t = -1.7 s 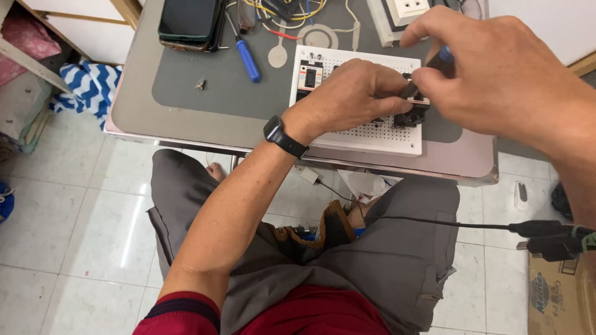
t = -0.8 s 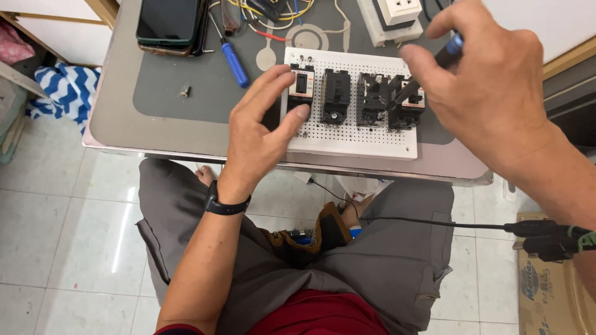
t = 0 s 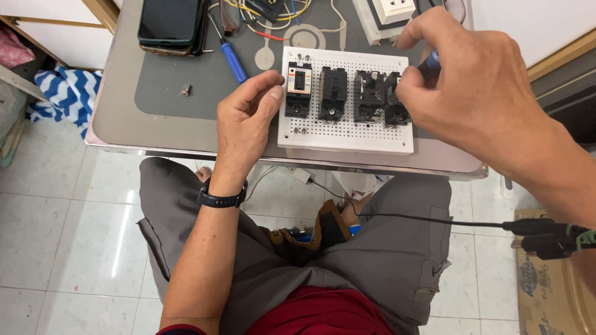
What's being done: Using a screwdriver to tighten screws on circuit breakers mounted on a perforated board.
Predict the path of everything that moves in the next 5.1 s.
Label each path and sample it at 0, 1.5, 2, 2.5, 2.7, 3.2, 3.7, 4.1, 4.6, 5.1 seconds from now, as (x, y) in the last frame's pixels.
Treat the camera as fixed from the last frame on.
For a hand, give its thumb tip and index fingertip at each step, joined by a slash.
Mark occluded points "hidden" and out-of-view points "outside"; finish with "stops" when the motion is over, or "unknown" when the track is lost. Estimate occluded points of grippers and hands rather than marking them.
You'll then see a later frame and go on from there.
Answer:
black screwdriver with blue cap: (413, 84) (413, 84) (407, 86) (409, 84) (407, 87) (410, 89) (414, 86) (413, 82) (414, 76) (401, 95)
right hand: (422, 71)/(408, 46) (411, 64)/(408, 59) (411, 86)/(393, 54) (413, 75)/(399, 49) (400, 66)/(400, 61) (405, 71)/(406, 76) (413, 88)/(416, 81) (414, 72)/(409, 63) (402, 77)/(406, 75) (404, 93)/(453, 87)

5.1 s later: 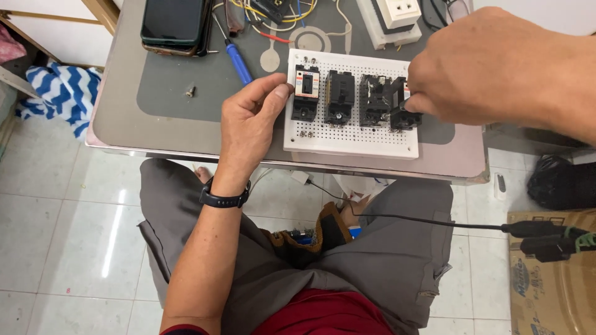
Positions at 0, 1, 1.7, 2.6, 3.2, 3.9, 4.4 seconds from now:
black screwdriver with blue cap: (410, 100) (398, 105) (403, 105) (400, 102) (423, 107) (465, 88) (440, 89)
left hand: (283, 89)/(288, 78) (280, 92)/(284, 79) (278, 93)/(285, 82) (277, 95)/(283, 83) (292, 114)/(297, 105) (399, 125)/(399, 87) (372, 124)/(374, 103)
right hand: (413, 99)/(462, 95) (444, 77)/(399, 80) (410, 100)/(474, 94) (406, 103)/(449, 73) (430, 113)/(479, 115) outside/(527, 49) outside/(477, 9)

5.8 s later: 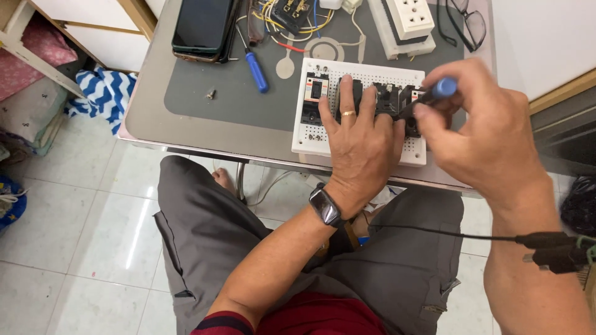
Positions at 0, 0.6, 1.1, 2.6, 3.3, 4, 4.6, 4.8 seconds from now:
black screwdriver with blue cap: (424, 99) (415, 95) (399, 91) (505, 152) (482, 161) (474, 159) stops
left hand: (399, 119)/(382, 130) (395, 117)/(380, 123) (379, 135)/(376, 112) (393, 118)/(384, 132) (385, 118)/(379, 123) (370, 107)/(365, 111) (388, 107)/(375, 109) (391, 107)/(374, 113)
right hand: (421, 109)/(430, 84) (416, 94)/(413, 83) (396, 38)/(376, 43) outside/(575, 115) (544, 129)/(538, 124) (525, 127)/(527, 118) (518, 131)/(521, 121) (519, 129)/(522, 118)

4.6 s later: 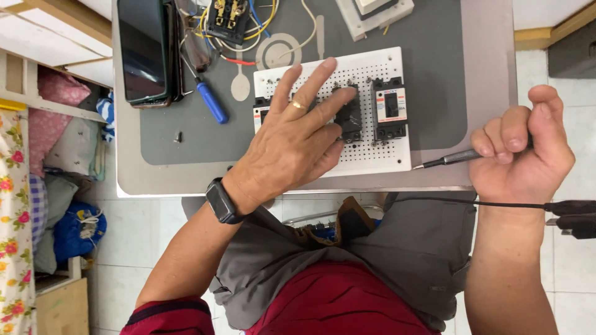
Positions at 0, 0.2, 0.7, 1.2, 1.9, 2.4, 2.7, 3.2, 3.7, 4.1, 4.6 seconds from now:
black screwdriver with blue cap: (470, 154) (470, 154) (423, 123) (393, 135) (362, 139) (352, 140) (357, 141) (338, 139) (336, 143) (342, 132) (339, 134)
left hand: (342, 133)/(328, 137) (347, 131)/(330, 139) (336, 137)/(335, 143) (346, 142)/(343, 147) (331, 154)/(325, 145) (337, 149)/(335, 145) (339, 149)/(333, 144) (338, 147)/(332, 146) (339, 146)/(329, 144) (337, 146)/(329, 143) (338, 151)/(327, 145)
right hand: (536, 109)/(537, 96) (536, 107)/(538, 94) (486, 31)/(494, 4) (442, 50)/(424, 31) (395, 60)/(371, 45) (369, 67)/(343, 56) (369, 87)/(340, 77) (323, 133)/(313, 121) (348, 135)/(339, 133) (316, 133)/(331, 110) (323, 129)/(305, 97)

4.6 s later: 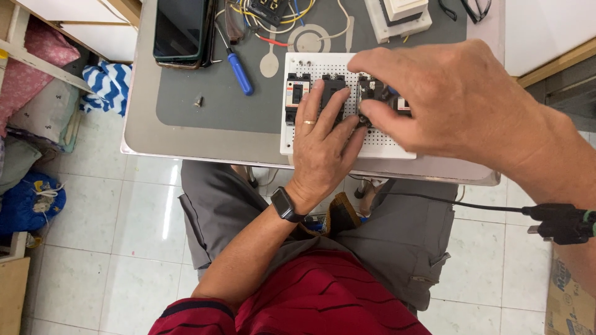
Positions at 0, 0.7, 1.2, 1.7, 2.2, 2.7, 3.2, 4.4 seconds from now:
black screwdriver with blue cap: (382, 102) (378, 97) (380, 97) (376, 95) (374, 92) (380, 89) (443, 112) (507, 97)
left hand: (364, 128)/(355, 121) (284, 118)/(268, 98) (286, 120)/(274, 101) (288, 120)/(276, 103) (288, 121)/(275, 102) (388, 116)/(384, 68) (466, 76)/(406, 125) (267, 57)/(247, 44)
right hand: (368, 97)/(359, 66) (359, 96)/(364, 77) (381, 88)/(356, 71) (378, 85)/(367, 91) (363, 96)/(367, 86) (359, 117)/(352, 26) (430, 116)/(444, 90) (489, 81)/(491, 70)

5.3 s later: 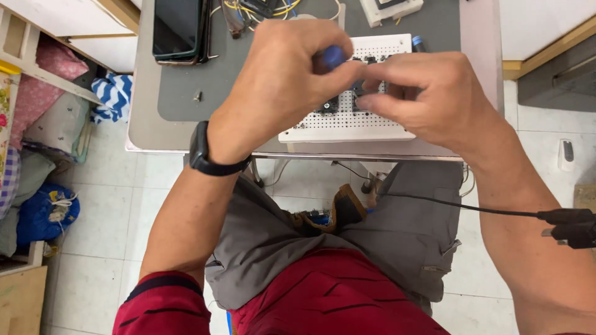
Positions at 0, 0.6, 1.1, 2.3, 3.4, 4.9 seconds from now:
blue-handled screwdriver: (332, 60) (362, 46) (378, 61) (357, 93) (348, 99) (358, 97)
left hand: (353, 62)/(338, 72) (360, 58)/(365, 46) (383, 81)/(367, 92) (310, 118)/(284, 58) (301, 116)/(277, 63) (295, 116)/(272, 66)
right hand: (359, 102)/(361, 87) (353, 75)/(373, 81) (374, 69)/(356, 26) (396, 70)/(399, 80) (362, 95)/(404, 98) (365, 94)/(407, 85)

